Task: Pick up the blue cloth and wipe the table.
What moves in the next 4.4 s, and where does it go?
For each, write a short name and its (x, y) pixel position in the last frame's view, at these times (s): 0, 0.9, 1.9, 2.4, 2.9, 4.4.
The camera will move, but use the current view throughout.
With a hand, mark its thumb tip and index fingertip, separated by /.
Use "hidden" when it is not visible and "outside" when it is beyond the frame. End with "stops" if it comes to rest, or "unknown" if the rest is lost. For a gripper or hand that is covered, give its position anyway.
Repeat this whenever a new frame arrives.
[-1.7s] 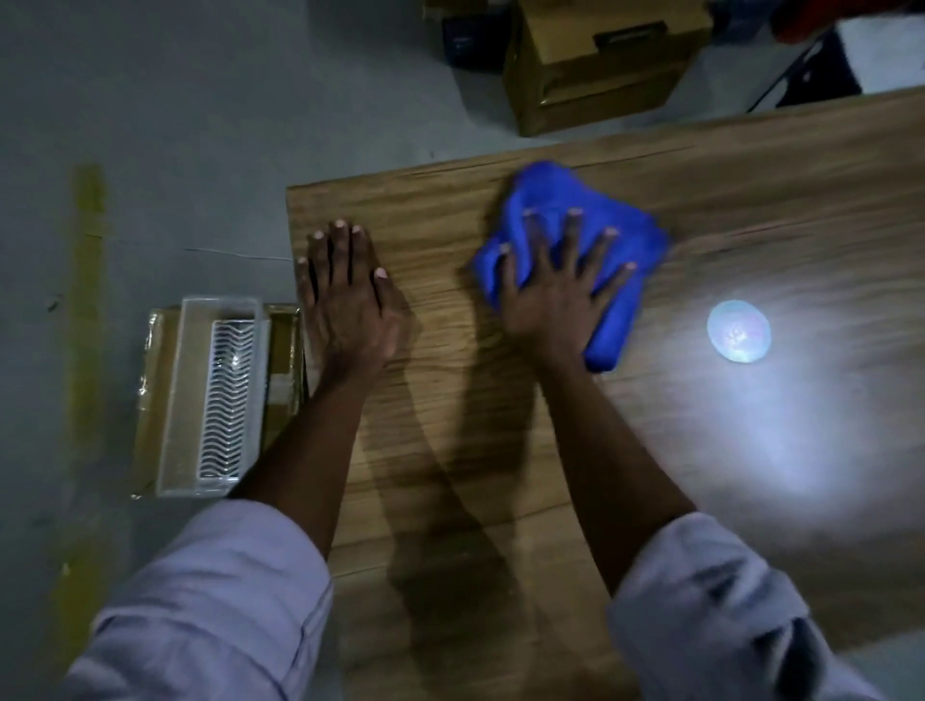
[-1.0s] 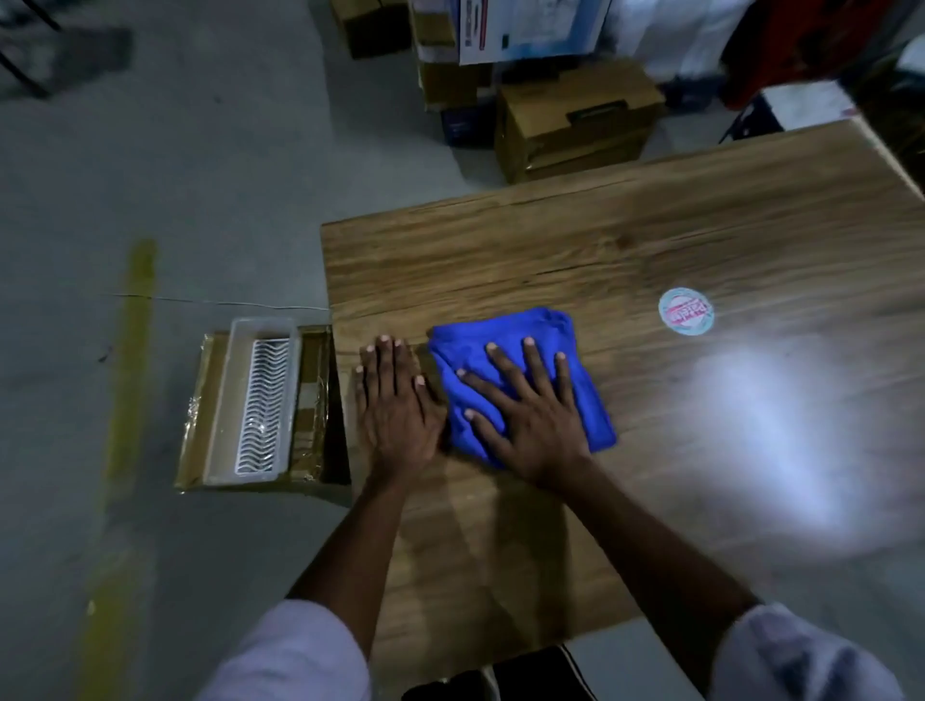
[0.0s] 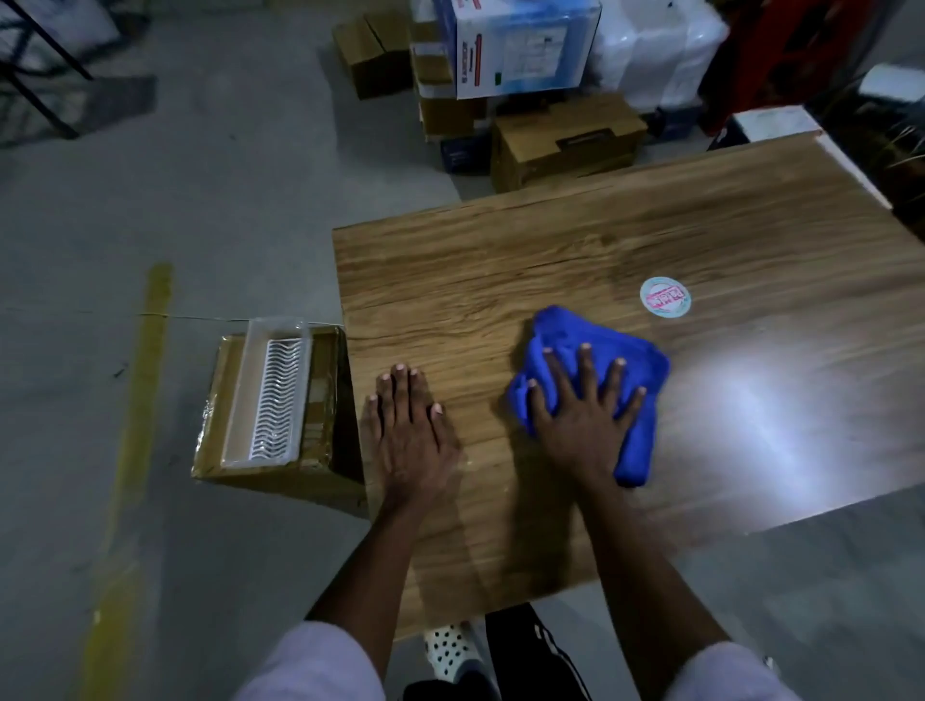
blue cloth: (590, 390) (630, 447) (460, 544) (482, 549) (453, 475) (411, 455)
left hand: (432, 408)/(410, 375) (436, 473)/(417, 431) (373, 571)/(367, 533) (323, 598)/(320, 564) (334, 524)/(336, 491) (382, 449)/(380, 421)
right hand: (536, 390)/(552, 356) (576, 459)/(584, 413) (407, 586)/(409, 525) (418, 567)/(434, 508) (389, 500)/(409, 442) (383, 477)/(383, 419)

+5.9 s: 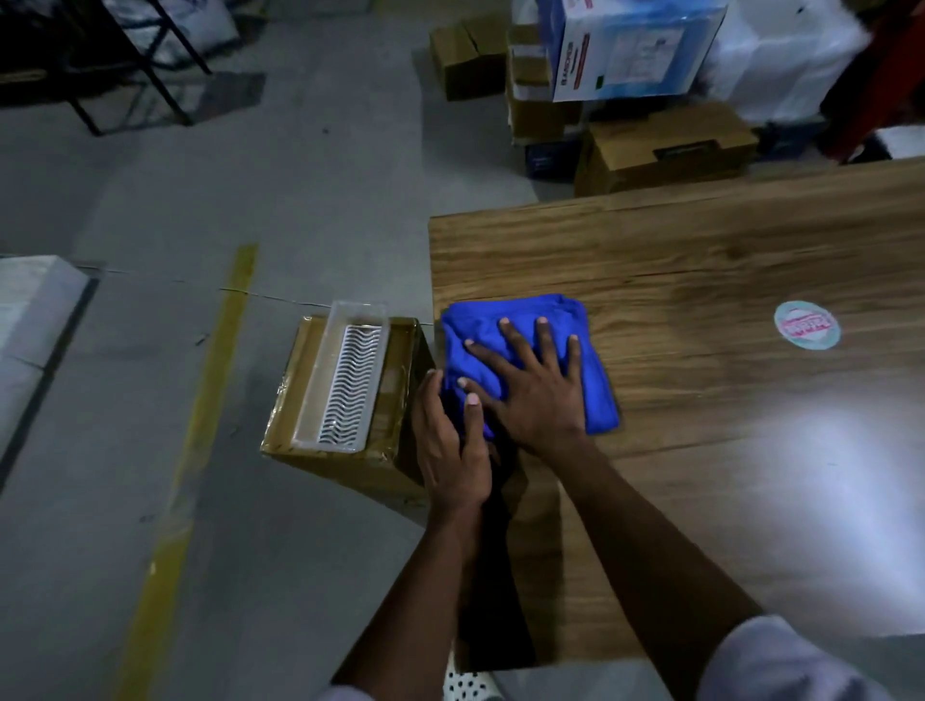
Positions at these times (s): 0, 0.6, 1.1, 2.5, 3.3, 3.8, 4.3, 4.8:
blue cloth: (525, 364) (496, 347) (516, 355) (497, 267) (484, 223) (527, 225) (544, 233) (478, 313)
left hand: (470, 394)/(439, 370) (462, 386)/(432, 369) (434, 371)/(432, 372) (452, 374)/(429, 358) (454, 364)/(430, 359) (452, 369)/(428, 355) (453, 373)/(426, 358) (449, 374)/(433, 366)
right hand: (470, 383)/(477, 339) (441, 369)/(452, 326) (461, 363)/(475, 330) (457, 287)/(461, 254) (438, 226)/(445, 205) (482, 241)/(492, 214) (500, 234)/(532, 221) (425, 339)/(416, 309)

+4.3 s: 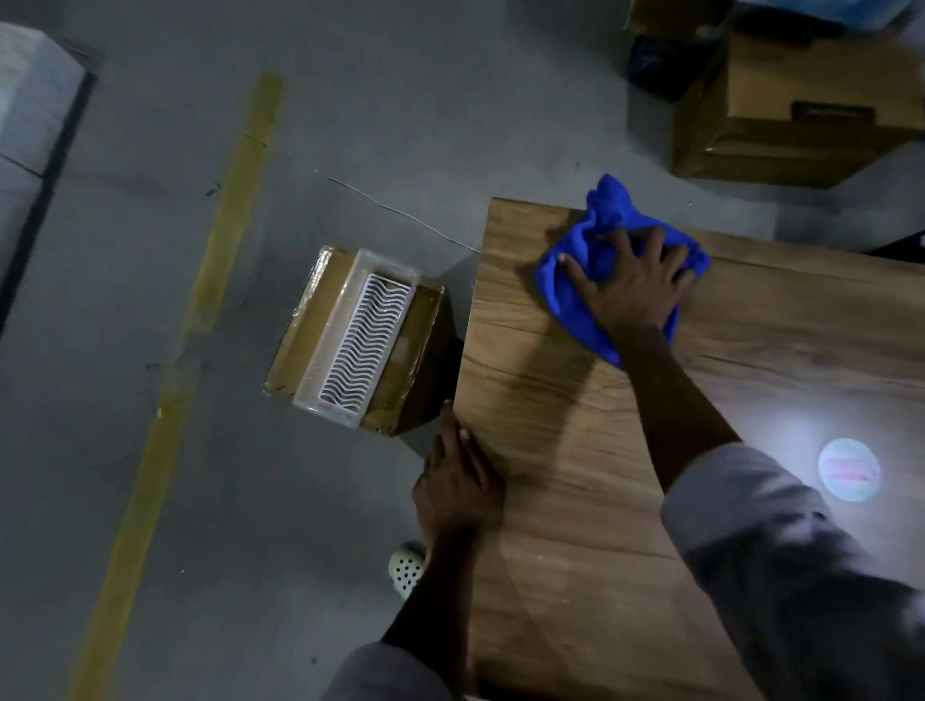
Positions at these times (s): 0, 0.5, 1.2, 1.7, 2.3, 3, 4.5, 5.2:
blue cloth: (619, 272) (513, 356) (504, 452) (503, 467) (538, 527) (537, 687) (506, 348) outside
left hand: (468, 431)/(445, 397) (463, 433)/(450, 407) (425, 457)/(418, 437) (409, 502)/(410, 480) (406, 572)/(413, 547) outside/(456, 646) (427, 406)/(417, 390) (416, 591)/(416, 563)
right hand: (567, 261)/(609, 244) (448, 374)/(448, 325) (447, 461)/(441, 407) (444, 468)/(451, 413) (484, 511)/(493, 460) (477, 670)/(483, 603) (489, 390)/(470, 356) outside

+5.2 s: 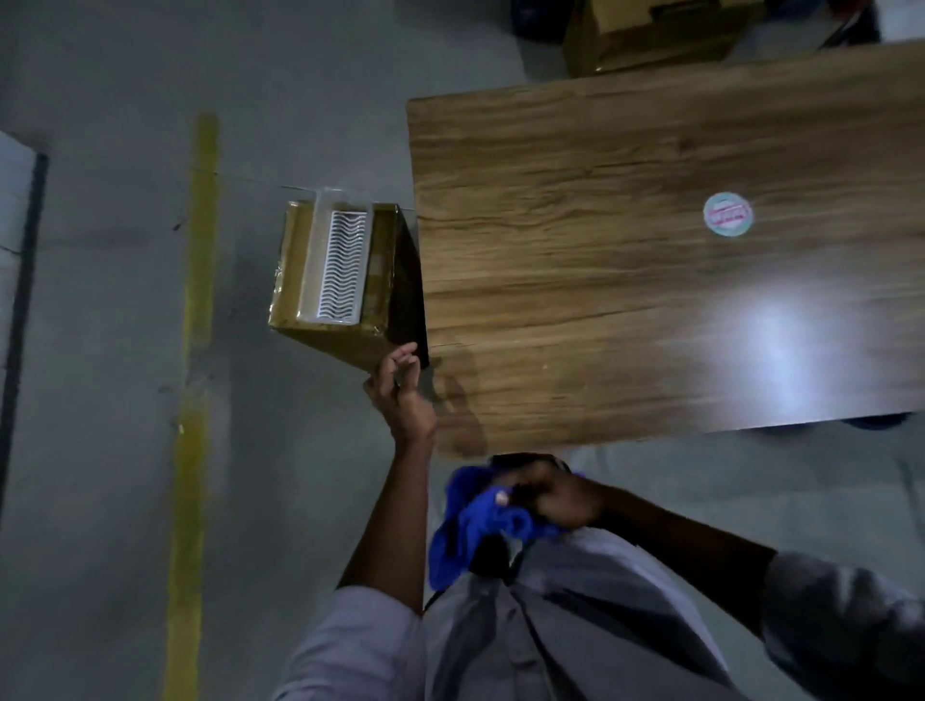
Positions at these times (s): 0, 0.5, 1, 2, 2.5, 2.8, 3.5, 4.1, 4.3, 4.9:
blue cloth: (480, 520) (602, 126) (565, 122) (517, 299) (553, 417) (579, 458) (663, 133) (557, 186) (577, 253) (596, 389)
left hand: (419, 354)/(417, 349) (459, 263)/(462, 251) (460, 200)/(448, 173) (491, 322)/(485, 290) (518, 453)/(515, 418) (526, 419)/(535, 416) (514, 235)/(488, 207) (512, 228)/(489, 201) (550, 290)/(540, 264) (570, 419)/(561, 393)
right hand: (495, 491)/(486, 503) (610, 147)/(611, 143) (514, 124)/(536, 91) (492, 326)/(480, 307) (529, 441)/(508, 420) (585, 445)/(570, 444) (609, 136)/(624, 112) (531, 224)/(512, 197) (550, 291)/(531, 265) (586, 418)/(563, 407)

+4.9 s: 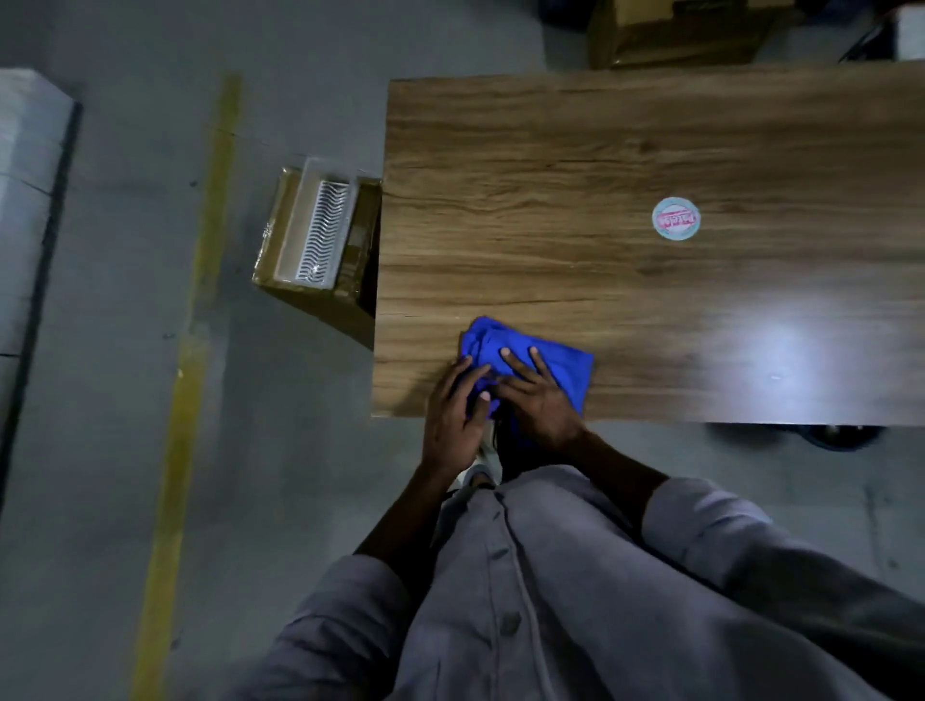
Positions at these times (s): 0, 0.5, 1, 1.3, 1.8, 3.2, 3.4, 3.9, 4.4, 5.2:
blue cloth: (523, 369) (587, 331) (648, 227) (652, 125) (574, 153) (585, 417) (626, 378) (763, 177) (703, 82) (623, 251)
left hand: (484, 390)/(485, 367) (492, 310)/(498, 304) (545, 219)/(531, 198) (535, 209)/(511, 169) (533, 197)/(518, 162) (519, 372)/(525, 362) (545, 334)/(552, 330) (626, 214)/(629, 206) (606, 205)/(586, 177) (620, 303)/(613, 254)
right hand: (511, 394)/(491, 382) (606, 304)/(591, 309) (598, 228)/(626, 193) (612, 120)/(632, 95) (545, 174)/(531, 146) (604, 455)/(564, 434) (649, 369)/(616, 350) (698, 184)/(727, 154) (655, 98)/(659, 74) (610, 291)/(594, 277)

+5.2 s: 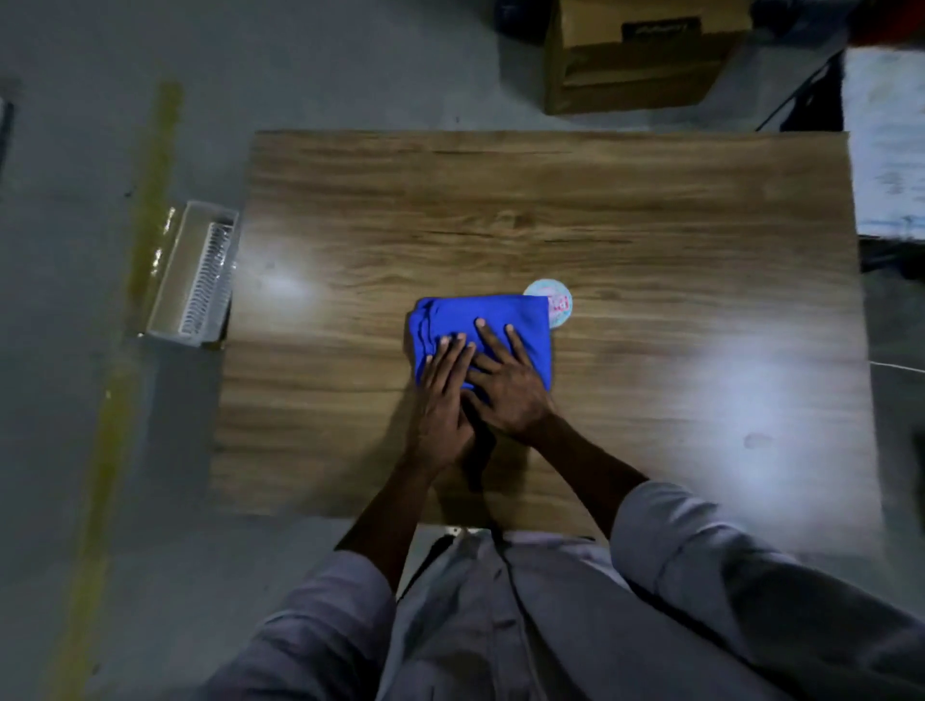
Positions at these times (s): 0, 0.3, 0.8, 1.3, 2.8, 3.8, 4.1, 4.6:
blue cloth: (481, 343) (473, 427) (485, 537) (707, 474) (566, 301) (563, 536) (613, 581) (759, 465)
left hand: (471, 402)/(468, 348) (446, 490)/(453, 433) (460, 590)/(473, 544) (510, 467)/(520, 462) (525, 319)/(487, 287) (499, 526)/(493, 481) (492, 534)/(484, 484) (537, 472)/(514, 425)
right hand: (463, 388)/(456, 366) (456, 472)/(448, 440) (471, 577)/(474, 547) (690, 449)/(702, 410) (533, 331)/(515, 301) (544, 561)/(527, 538) (621, 569)/(608, 545) (724, 440)/(755, 407)

